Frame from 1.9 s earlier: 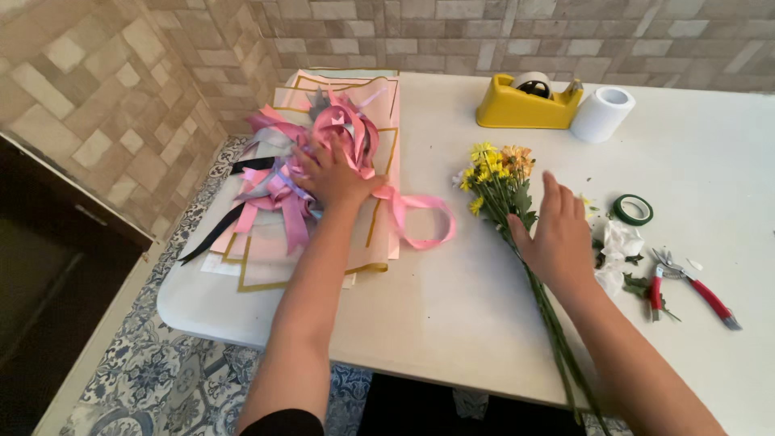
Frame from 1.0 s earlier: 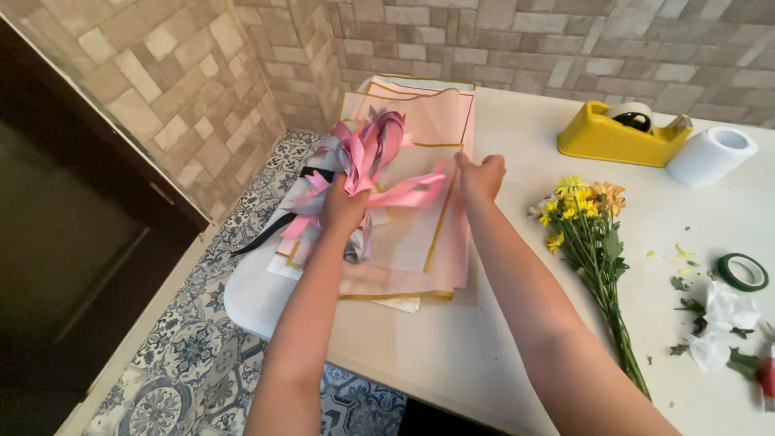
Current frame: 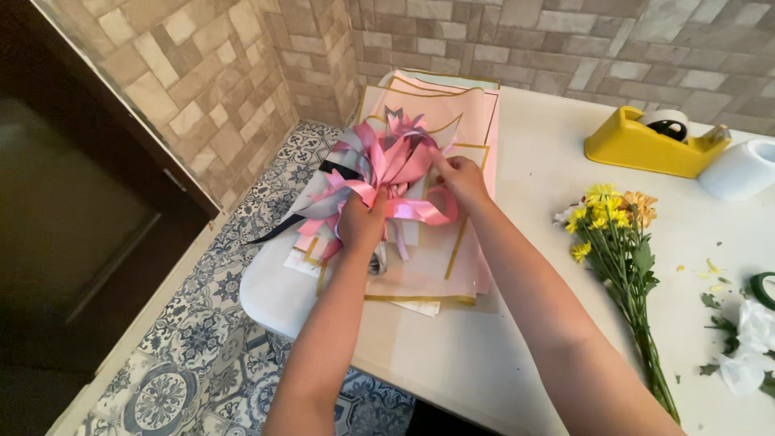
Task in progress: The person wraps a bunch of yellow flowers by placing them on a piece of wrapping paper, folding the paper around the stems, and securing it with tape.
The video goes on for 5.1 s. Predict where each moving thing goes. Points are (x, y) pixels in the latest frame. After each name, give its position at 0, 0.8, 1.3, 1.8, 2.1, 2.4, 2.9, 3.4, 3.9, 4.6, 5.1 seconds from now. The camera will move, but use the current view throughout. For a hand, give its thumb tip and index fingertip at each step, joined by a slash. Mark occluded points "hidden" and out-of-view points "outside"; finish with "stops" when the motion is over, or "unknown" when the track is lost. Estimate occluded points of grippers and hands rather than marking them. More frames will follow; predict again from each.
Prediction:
bundle of pink and grey ribbons: (375, 184) (368, 181) (387, 189) stops
pale green gold-edged wrapping sheet: (438, 233) (485, 154) (599, 186) (729, 222) (703, 277) (628, 303) (656, 331) (671, 373) (672, 412) (547, 251) (511, 300)
left hand: (381, 190)/(369, 199) (358, 186)/(347, 190) (433, 219)/(401, 192) (654, 368)/(619, 320) (547, 321)/(567, 313) (514, 308)/(539, 301) (580, 378)/(605, 326) (542, 389)/(568, 399) (495, 411)/(522, 400) (445, 324)/(444, 337) (459, 363)/(457, 321)
right hand: (433, 150)/(441, 165) (530, 118)/(536, 112) unknown

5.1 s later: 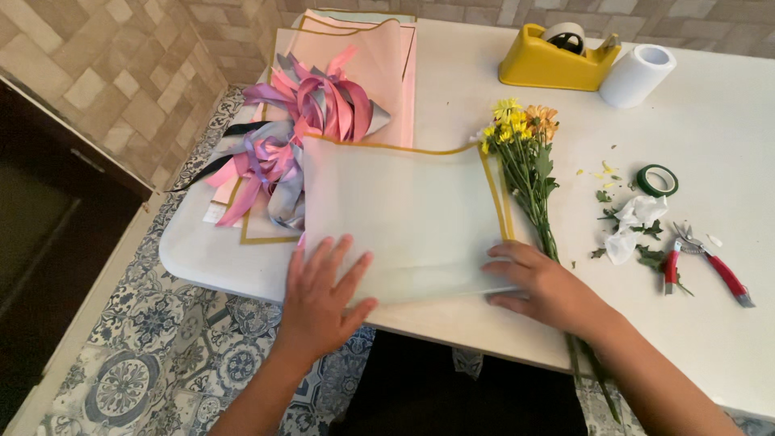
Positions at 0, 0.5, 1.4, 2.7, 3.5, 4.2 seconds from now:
pale green gold-edged wrapping sheet: (406, 220) (427, 209) (535, 239) (526, 211) (503, 236) (502, 239)
bunch of yellow and orange flowers: (535, 208) (537, 204) outside (749, 225) stops
left hand: (363, 286)/(356, 248) (376, 268)/(396, 253) (447, 236)/(461, 243) (481, 222)/(461, 182) (436, 311)/(439, 270) (430, 311)/(428, 310)
right hand: (494, 308)/(484, 268) (543, 250)/(562, 201) outside (565, 294)/(571, 259) (606, 323)/(588, 300) (593, 255)/(594, 269)

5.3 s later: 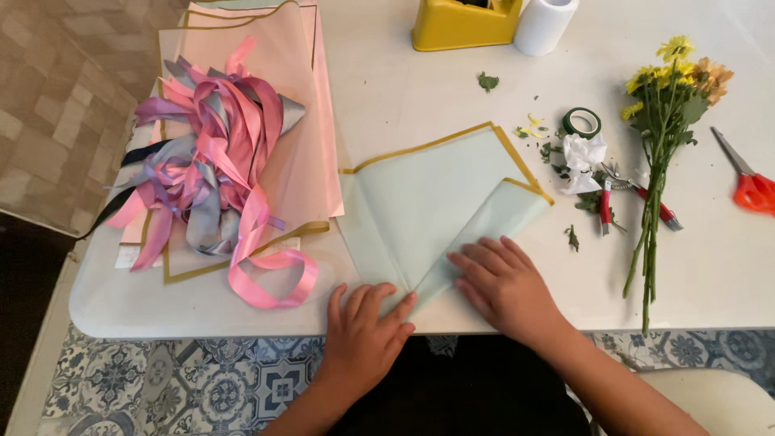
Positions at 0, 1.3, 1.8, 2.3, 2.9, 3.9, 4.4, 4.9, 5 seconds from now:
pale green gold-edged wrapping sheet: (434, 212) (440, 200) (434, 209) (447, 203) (464, 198) (464, 203) (461, 200) stops
bunch of yellow and orange flowers: (659, 160) (659, 160) (659, 160) (659, 160) (655, 167) (480, 207) (479, 208) (459, 207) (470, 208)
left hand: (409, 325)/(413, 300) (465, 317)/(464, 302) (444, 334)/(444, 301) (485, 323)/(465, 311) (493, 320)/(487, 316) (490, 333)/(478, 313) (502, 331)/(495, 293) (493, 338)/(480, 293) (494, 340)/(489, 294)
right hand: (466, 275)/(457, 254) (471, 313)/(471, 296) (456, 333)/(475, 309) (478, 327)/(480, 310) (627, 246)/(660, 241) (508, 313)/(495, 284) (510, 274)/(508, 277) (502, 273)/(502, 273) (505, 273)/(499, 274)

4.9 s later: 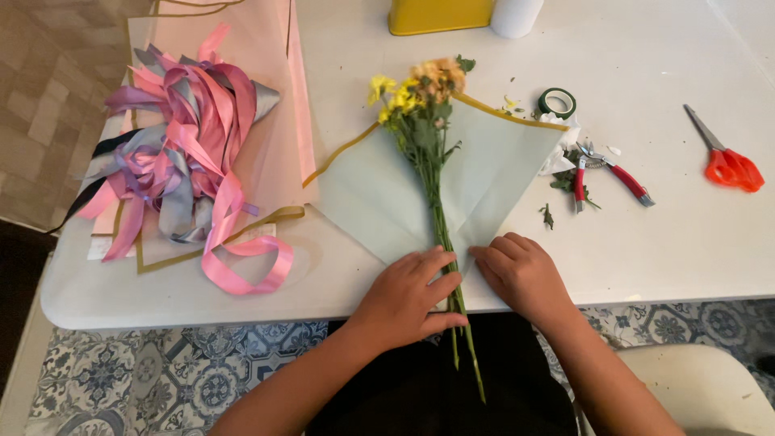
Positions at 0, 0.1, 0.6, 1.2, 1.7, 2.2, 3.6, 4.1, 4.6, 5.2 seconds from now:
pale green gold-edged wrapping sheet: (430, 179) (430, 181) (411, 188) (414, 184) (406, 186) (413, 187) (409, 182) stops
left hand: (468, 320)/(455, 276) (469, 321)/(463, 277) (464, 293)/(461, 273) (466, 291)/(460, 270) (466, 289)/(463, 271) (468, 289)/(466, 270) (466, 275)/(462, 260) (460, 275)/(461, 244) (464, 273)/(464, 238) (469, 272)/(467, 238)
right hand: (478, 257)/(478, 257) (480, 256)/(474, 257) (465, 247)/(463, 248) (442, 239)/(433, 217) (458, 224)/(457, 212) (494, 199)/(498, 188) (507, 127)/(508, 88) (478, 134)/(485, 123) (451, 171)/(476, 140) (454, 183)/(458, 153)

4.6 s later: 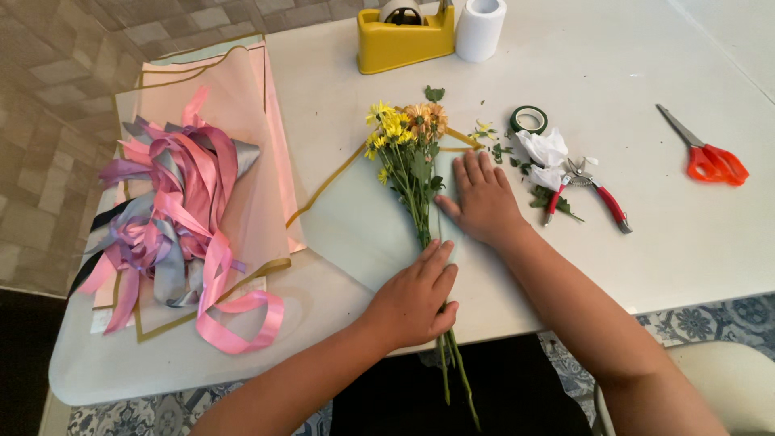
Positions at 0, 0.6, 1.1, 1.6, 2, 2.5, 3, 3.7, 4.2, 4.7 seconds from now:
bunch of yellow and orange flowers: (420, 222) (426, 221) (427, 221) (426, 219) (427, 218) (426, 218) (427, 216) (432, 209) (430, 216) (430, 217)
left hand: (456, 302)/(452, 266) (461, 300)/(455, 266) (451, 317)/(443, 267) (382, 278)/(379, 272) (395, 285)/(396, 261) (433, 314)/(426, 302) (424, 334)/(419, 306) (452, 332)/(442, 299) (412, 318)/(410, 280) (342, 249)/(361, 238)
right hand: (434, 198)/(457, 163) (439, 210)/(440, 179) (448, 218)/(456, 217) (423, 242)/(457, 225) (423, 240)/(456, 226) (422, 241)/(454, 225) (425, 238)/(454, 228) (432, 218)/(448, 233) (427, 227)/(446, 240) (426, 231)/(449, 242)

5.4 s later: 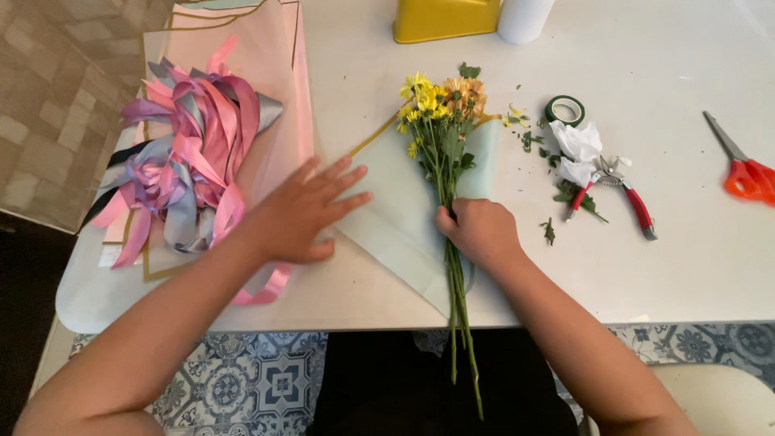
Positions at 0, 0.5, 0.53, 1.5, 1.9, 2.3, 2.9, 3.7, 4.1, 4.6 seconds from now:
pale green gold-edged wrapping sheet: (414, 203) (415, 219) (416, 221) (410, 220) (418, 220) (434, 220) (430, 215) (434, 217) stops
left hand: (326, 238)/(367, 196) (400, 337)/(394, 261) (402, 338)/(395, 262) (453, 315)/(454, 293) (377, 257)/(379, 249) (427, 214)/(404, 198) (337, 208)/(335, 213) (402, 170)/(390, 169) (409, 168)/(398, 166) (397, 161)/(385, 165)
right hand: (442, 211)/(461, 228) (449, 222)/(470, 240) (449, 222)/(471, 240) (444, 222)/(472, 238) (446, 223)/(473, 238) (447, 226)/(472, 238) (446, 227)/(472, 243) (446, 228)/(471, 243) (448, 223)/(471, 241) (449, 220)/(470, 240)

